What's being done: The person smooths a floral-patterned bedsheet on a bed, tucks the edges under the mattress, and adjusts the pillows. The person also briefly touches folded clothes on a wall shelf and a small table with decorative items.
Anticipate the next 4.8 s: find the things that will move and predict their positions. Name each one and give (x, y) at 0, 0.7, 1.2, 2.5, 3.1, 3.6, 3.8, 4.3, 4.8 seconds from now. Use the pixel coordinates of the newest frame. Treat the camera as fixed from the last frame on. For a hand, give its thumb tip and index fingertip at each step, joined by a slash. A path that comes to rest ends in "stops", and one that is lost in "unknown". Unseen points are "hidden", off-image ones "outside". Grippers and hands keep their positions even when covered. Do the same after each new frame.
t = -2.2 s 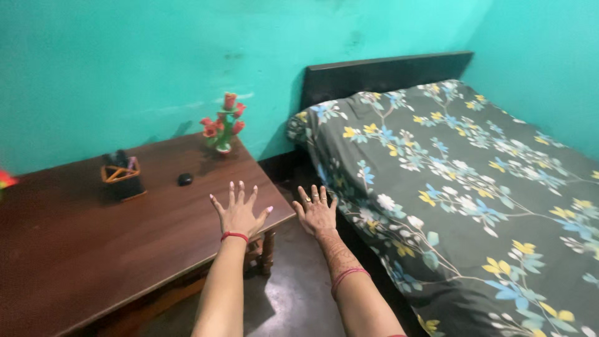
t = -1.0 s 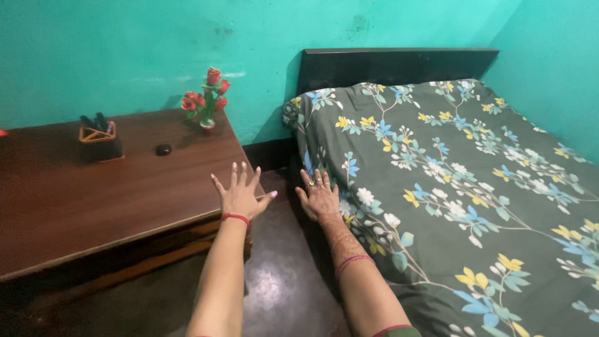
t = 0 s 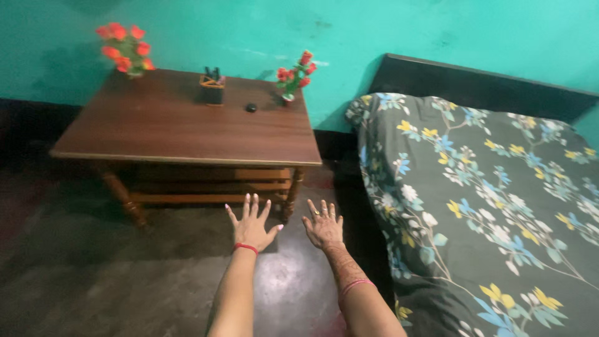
left hand: (281, 227)/(268, 200) (109, 269)/(78, 244) outside outside outside outside outside outside outside
right hand: (303, 219)/(310, 199) (143, 252)/(150, 223) (28, 255)/(28, 224) outside outside outside outside outside outside

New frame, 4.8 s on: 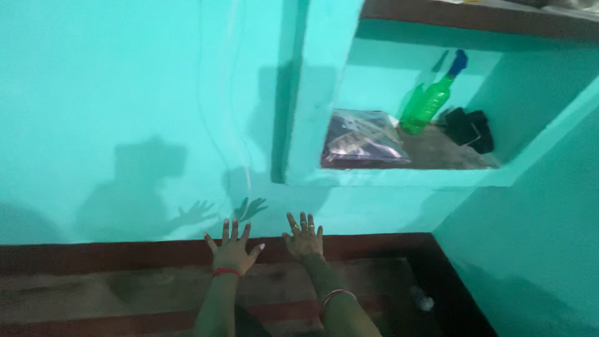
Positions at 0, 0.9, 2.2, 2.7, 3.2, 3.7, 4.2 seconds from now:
left hand: (263, 246)/(247, 224) (119, 276)/(86, 265) outside outside outside outside unknown
right hand: (284, 233)/(290, 212) (138, 245)/(135, 222) outside outside outside outside unknown

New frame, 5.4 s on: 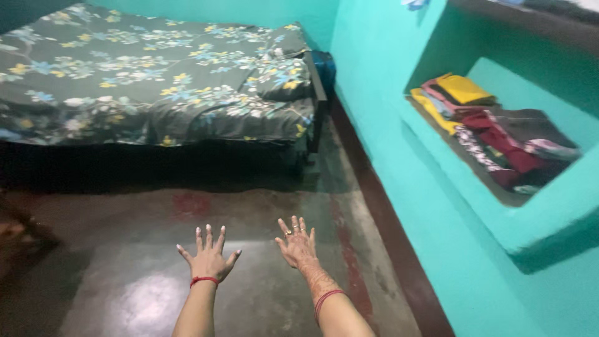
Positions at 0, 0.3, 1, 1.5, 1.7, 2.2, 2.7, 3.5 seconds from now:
left hand: (239, 252)/(222, 228) (201, 234)/(182, 212) (276, 186)/(263, 168) (271, 163)/(262, 146) (256, 157)/(245, 142) (197, 152)/(177, 143) (137, 150)/(107, 143) (169, 102)/(150, 92)
right hand: (276, 241)/(280, 219) (231, 233)/(236, 210) (301, 184)/(305, 168) (292, 162)/(297, 148) (280, 151)/(284, 138) (222, 142)/(220, 129) (163, 141)/(158, 127) (189, 92)/(189, 80)

